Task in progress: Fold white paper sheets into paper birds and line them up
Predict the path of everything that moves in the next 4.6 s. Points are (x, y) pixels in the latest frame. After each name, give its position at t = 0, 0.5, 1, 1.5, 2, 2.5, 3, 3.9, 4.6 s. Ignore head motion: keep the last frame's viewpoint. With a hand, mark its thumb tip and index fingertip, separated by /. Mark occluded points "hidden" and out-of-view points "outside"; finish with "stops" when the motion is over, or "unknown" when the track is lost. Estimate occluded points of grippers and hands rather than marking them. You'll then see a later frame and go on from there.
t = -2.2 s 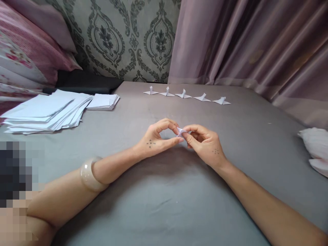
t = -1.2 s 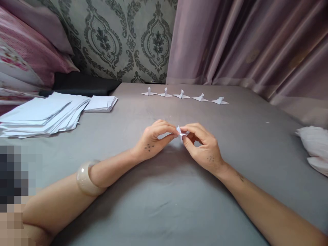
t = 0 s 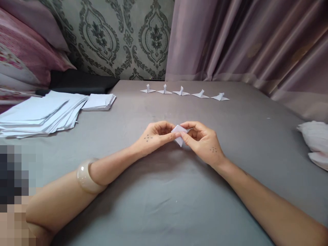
right hand: (179, 134)/(181, 128) (180, 133)/(180, 129) (181, 129)/(183, 122) (180, 131)/(177, 131) (179, 133)/(177, 133) (181, 132)/(183, 133) (181, 133)/(180, 132) (180, 133)/(179, 133) (178, 133)/(182, 126)

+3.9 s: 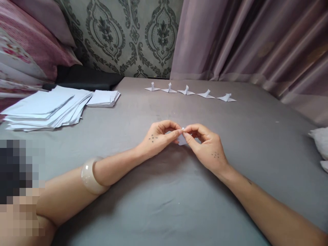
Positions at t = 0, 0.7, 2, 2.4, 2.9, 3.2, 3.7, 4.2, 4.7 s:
partly folded white paper bird: (182, 137) (181, 137) (180, 136) (181, 134) (183, 130) (183, 129) (181, 134) (177, 138) (178, 136)
left hand: (184, 132)/(183, 133) (185, 131)/(183, 131) (178, 117)/(180, 128) (182, 132)/(179, 136) (183, 135)/(180, 140) (181, 128)/(180, 136) (173, 130)/(178, 134) (171, 139)/(175, 135) (172, 132)/(172, 135)
right hand: (185, 133)/(184, 133) (183, 133)/(187, 126) (181, 136)/(180, 140) (184, 132)/(181, 138) (186, 128)/(183, 134) (186, 130)/(182, 131) (189, 132)/(180, 134) (187, 140)/(180, 135) (184, 132)/(181, 136)

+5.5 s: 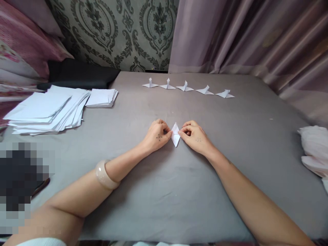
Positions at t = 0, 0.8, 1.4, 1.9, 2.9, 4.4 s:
left hand: (171, 133)/(171, 135) (171, 138)/(172, 139) (160, 136)/(169, 137) (170, 134)/(171, 132) (172, 136)/(172, 134) (173, 136)/(170, 140)
right hand: (180, 132)/(180, 136) (181, 137)/(173, 136) (184, 139)/(176, 137) (188, 139)/(178, 138) (176, 132)/(173, 133) (179, 132)/(179, 135)

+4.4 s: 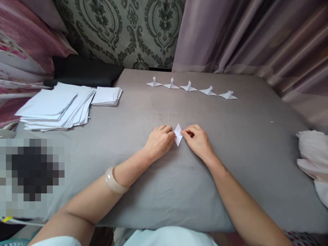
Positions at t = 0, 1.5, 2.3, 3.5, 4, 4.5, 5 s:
left hand: (175, 136)/(172, 139) (179, 128)/(174, 127) (178, 130)/(177, 128) (177, 133)/(177, 134) (176, 132)/(177, 134) (176, 132)/(176, 132) (174, 140)/(178, 139)
right hand: (182, 132)/(181, 135) (181, 132)/(182, 127) (187, 131)/(181, 130) (186, 135)/(184, 138) (185, 133)/(186, 139) (185, 134)/(186, 137) (185, 134)/(183, 136)

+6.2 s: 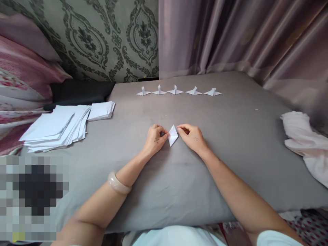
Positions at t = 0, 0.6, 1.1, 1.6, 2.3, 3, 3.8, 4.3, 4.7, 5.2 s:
partly folded white paper bird: (173, 135) (171, 125) (174, 125) (170, 130) (171, 134) (170, 133) (170, 140) (170, 139) (171, 140) (168, 136)
left hand: (168, 134)/(168, 135) (166, 131)/(166, 131) (165, 129)/(163, 124) (168, 130)/(167, 132) (171, 134)/(169, 135) (171, 132)/(170, 130) (176, 135)/(175, 138) (176, 137)/(172, 140) (173, 135)/(173, 138) (170, 131)/(171, 134)
right hand: (179, 129)/(176, 129) (178, 128)/(177, 125) (179, 126)/(177, 126) (175, 130)/(174, 130) (172, 134)/(170, 133) (171, 133)/(171, 131) (172, 133)/(173, 133) (172, 133)/(174, 135) (174, 128)/(173, 133) (170, 133)/(172, 132)

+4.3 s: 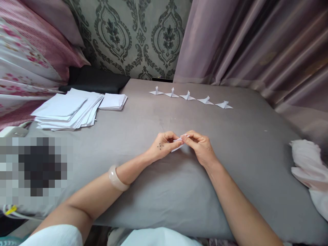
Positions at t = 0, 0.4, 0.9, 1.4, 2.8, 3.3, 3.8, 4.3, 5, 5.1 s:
left hand: (185, 142)/(179, 145) (183, 140)/(181, 143) (180, 135)/(179, 139) (174, 137)/(175, 135) (171, 139)/(174, 140) (174, 138)/(174, 139) (174, 139)/(174, 141) (174, 139)/(172, 141) (174, 143)/(176, 145) (174, 145)/(174, 146)
right hand: (182, 138)/(183, 140) (185, 134)/(181, 137) (180, 137)/(180, 137) (181, 139)/(182, 138) (181, 144)/(178, 143) (181, 141)/(179, 142) (181, 140)/(180, 143) (180, 140)/(181, 144) (181, 141)/(175, 141) (181, 143)/(174, 142)

